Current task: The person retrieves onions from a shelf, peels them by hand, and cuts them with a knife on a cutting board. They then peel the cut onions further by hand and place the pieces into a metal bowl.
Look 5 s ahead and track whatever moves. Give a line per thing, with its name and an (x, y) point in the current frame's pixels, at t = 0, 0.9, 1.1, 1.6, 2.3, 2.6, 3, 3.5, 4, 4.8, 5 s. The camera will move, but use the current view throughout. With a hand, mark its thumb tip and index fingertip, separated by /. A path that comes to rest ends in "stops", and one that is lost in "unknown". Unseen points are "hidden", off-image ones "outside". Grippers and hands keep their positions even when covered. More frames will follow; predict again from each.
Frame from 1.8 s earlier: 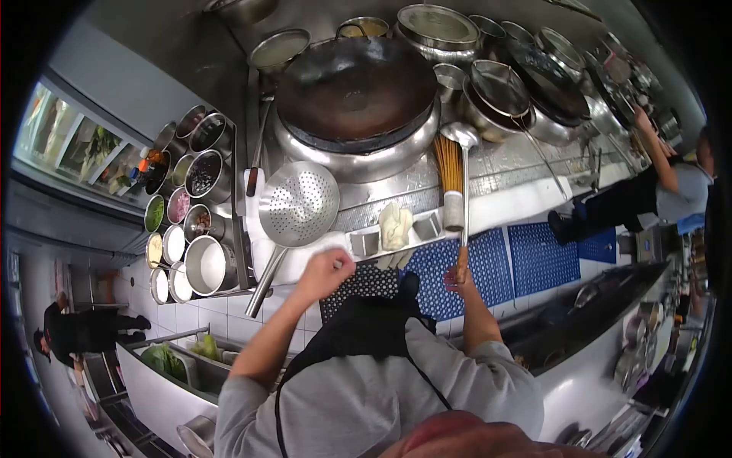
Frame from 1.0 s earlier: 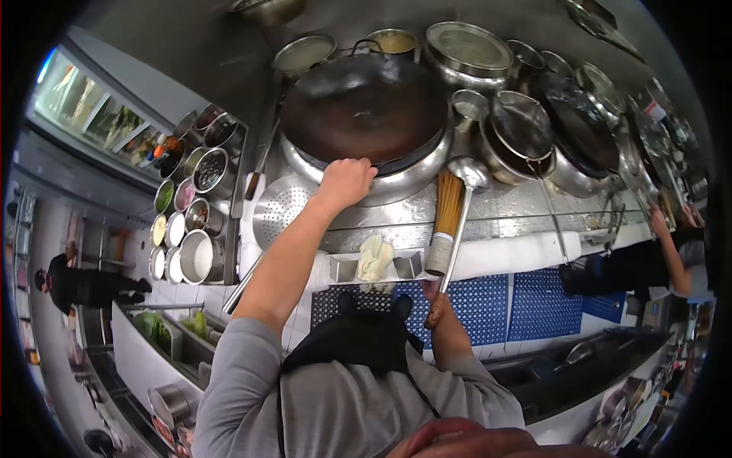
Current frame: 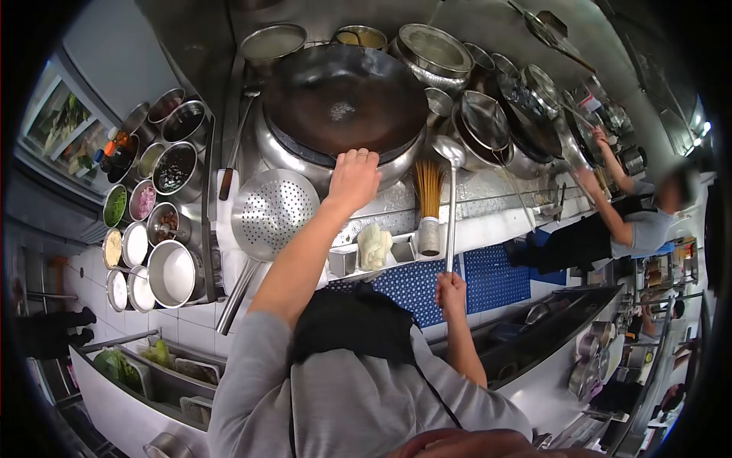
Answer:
left hand: (377, 175)/(373, 160) (372, 309)/(367, 304) (354, 337)/(350, 334) (269, 394)/(273, 403) (226, 438)/(211, 441) (225, 439)/(212, 442) (235, 439)/(227, 443) (234, 434)/(226, 443) (229, 420)/(221, 430) (235, 427)/(230, 436) (235, 428)/(231, 436)
right hand: (439, 274)/(440, 279) (409, 276)/(405, 266) (405, 279)/(402, 263) (417, 312)/(424, 307) (307, 380)/(309, 377) (323, 375)/(324, 369) (281, 366)/(285, 363) (233, 365)/(237, 364) (227, 372)/(227, 372) (218, 398)/(214, 398) (219, 395)/(215, 395)

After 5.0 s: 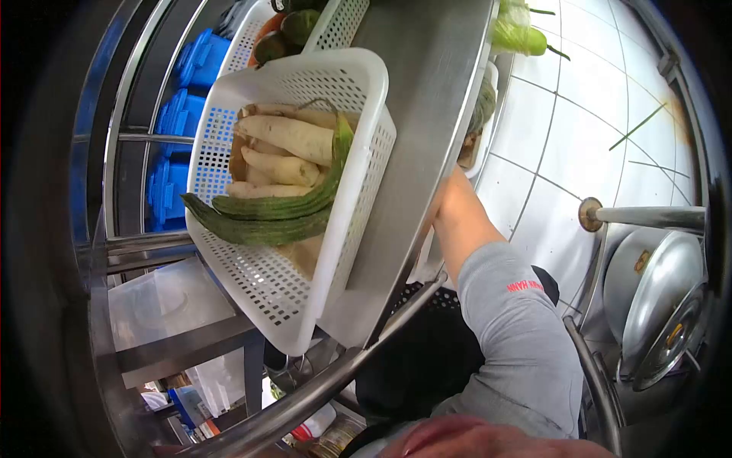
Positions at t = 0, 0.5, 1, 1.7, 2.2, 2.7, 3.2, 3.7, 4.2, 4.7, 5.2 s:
small red onion: hidden hidden hidden hidden hidden hidden (481, 231) (486, 263) outside hidden hidden
small red onion: hidden hidden hidden hidden hidden (442, 216) (485, 267) (499, 288) outside hidden hidden
left hand: (224, 456)/(183, 411) (211, 421)/(176, 371) (197, 397)/(169, 348) (196, 399)/(172, 351) (199, 408)/(178, 365) outside/(158, 429) unknown
right hand: (398, 148)/(399, 135) (393, 143)/(397, 134) (388, 139)/(393, 132) (385, 136)/(390, 131) (389, 134)/(393, 132) (440, 181)/(417, 183) (498, 217)/(453, 228) (500, 248)/(481, 234) outside unknown

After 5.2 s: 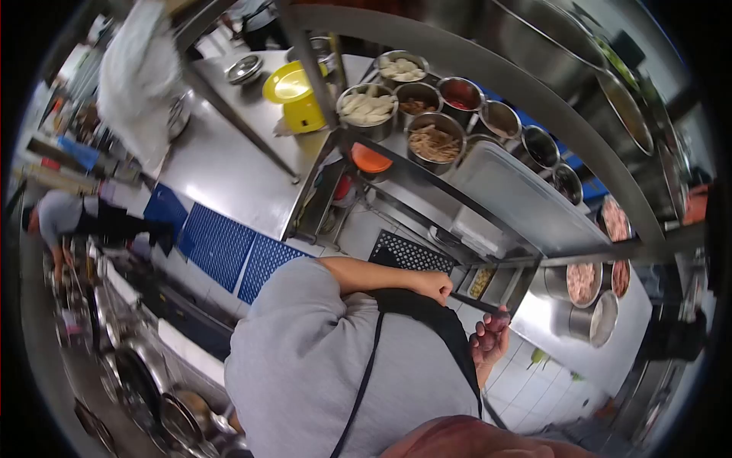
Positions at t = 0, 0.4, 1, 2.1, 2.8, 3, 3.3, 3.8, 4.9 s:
small red onion: (498, 322) (515, 321) (530, 333) (578, 409) (550, 447) (545, 455) (533, 457) (532, 453) (545, 453)
small red onion: (486, 340) (508, 339) (523, 351) (573, 405) (545, 445) (541, 452) (532, 453) (531, 449) (542, 456)
left hand: (443, 306)/(437, 297) (469, 317)/(457, 313) (483, 334)/(478, 332) (576, 374)/(576, 372) (584, 391)/(586, 394) (584, 398)/(585, 400) (583, 399)/(584, 400) (581, 404)/(583, 402) (601, 427)/(601, 423)
right hand: (511, 327)/(504, 307) (533, 316)/(511, 306) (544, 337)/(536, 321) (577, 416)/(581, 406) (551, 454)/(553, 444) outside/(549, 453) outside/(537, 455) outside/(534, 452) (547, 452)/(546, 454)

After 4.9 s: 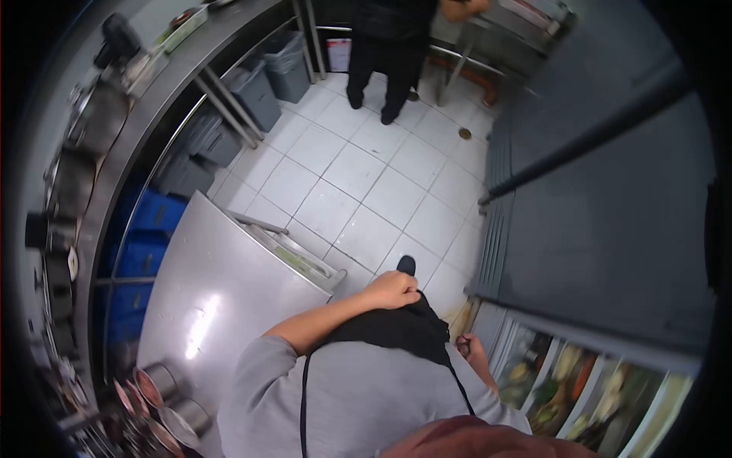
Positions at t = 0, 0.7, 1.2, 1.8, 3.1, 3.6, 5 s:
small red onion: (462, 342) (374, 163) (275, 124) (195, 154) (119, 294) (102, 350) (118, 434)
small red onion: (463, 350) (387, 169) (288, 122) (205, 151) (120, 284) (104, 346) (118, 431)
left hand: (418, 297)/(406, 295) (347, 192)/(345, 190) (267, 129)/(266, 135) (187, 161)/(196, 152) (116, 304)/(119, 295) (99, 352)/(103, 352) (118, 436)/(118, 432)
right hand: (466, 334)/(464, 341) (368, 153)/(371, 164) (265, 117)/(266, 127) (199, 141)/(185, 159) (106, 287)/(112, 293) (101, 326)/(106, 327) (109, 416)/(111, 416)

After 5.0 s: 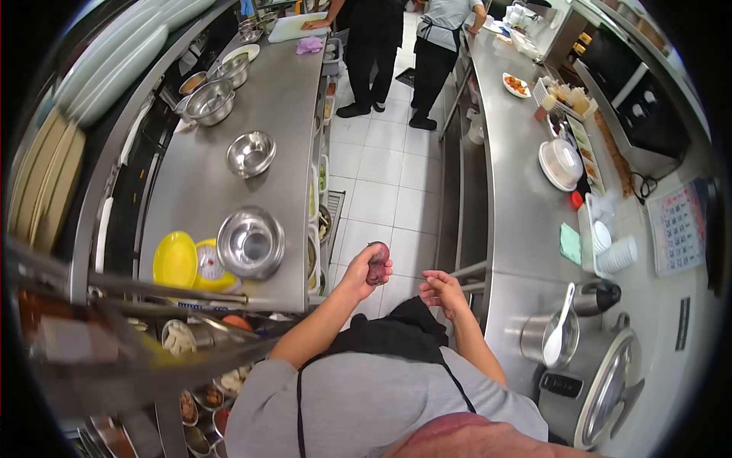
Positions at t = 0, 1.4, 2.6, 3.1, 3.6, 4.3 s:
small red onion: (379, 253) (303, 64) (289, 64) (289, 64) (288, 57) (307, 19)
small red onion: (375, 273) (314, 67) (300, 62) (300, 63) (298, 56) (306, 20)
left hand: (377, 246)/(383, 253) (303, 58)/(305, 65) (283, 61)/(289, 67) (284, 61)/(290, 66) (283, 54)/(287, 58) (312, 17)/(306, 19)
right hand: (429, 278)/(424, 275) (332, 40)/(329, 43) (298, 15)/(298, 15) (294, 8)/(294, 7) outside (342, 13)/(343, 13)

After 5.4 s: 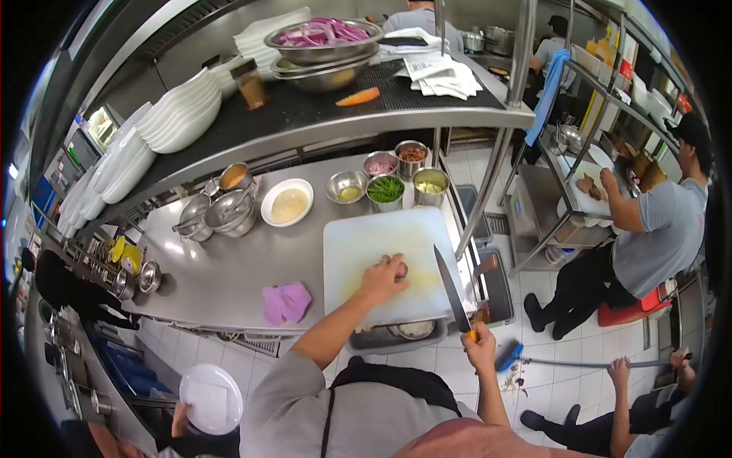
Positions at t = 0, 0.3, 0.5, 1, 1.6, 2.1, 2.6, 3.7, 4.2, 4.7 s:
small red onion: hidden hidden hidden (393, 265) (513, 304) (513, 283) (519, 265) (514, 275) (512, 269) (505, 271)
chef's knife with orange handle: (455, 298) (467, 301) (466, 308) (517, 295) (558, 286) (551, 251) (566, 238) (549, 235) (541, 257) (545, 249)
left hand: (407, 284)/(400, 256) (406, 280)/(391, 250) (397, 269)/(380, 246) (388, 245)/(402, 248) (513, 284)/(522, 297) (510, 263)/(517, 268) (513, 256)/(518, 262) (504, 256)/(507, 259) (508, 259)/(516, 265) (498, 259)/(506, 267)
right hand: (464, 337)/(469, 334) (465, 344)/(471, 339) (462, 352)/(466, 352) (504, 332)/(503, 333) (533, 305)/(531, 300) (529, 290)/(532, 278) (531, 278)/(531, 263) (519, 270)/(518, 267) (516, 267)/(514, 274) (525, 268)/(518, 269)

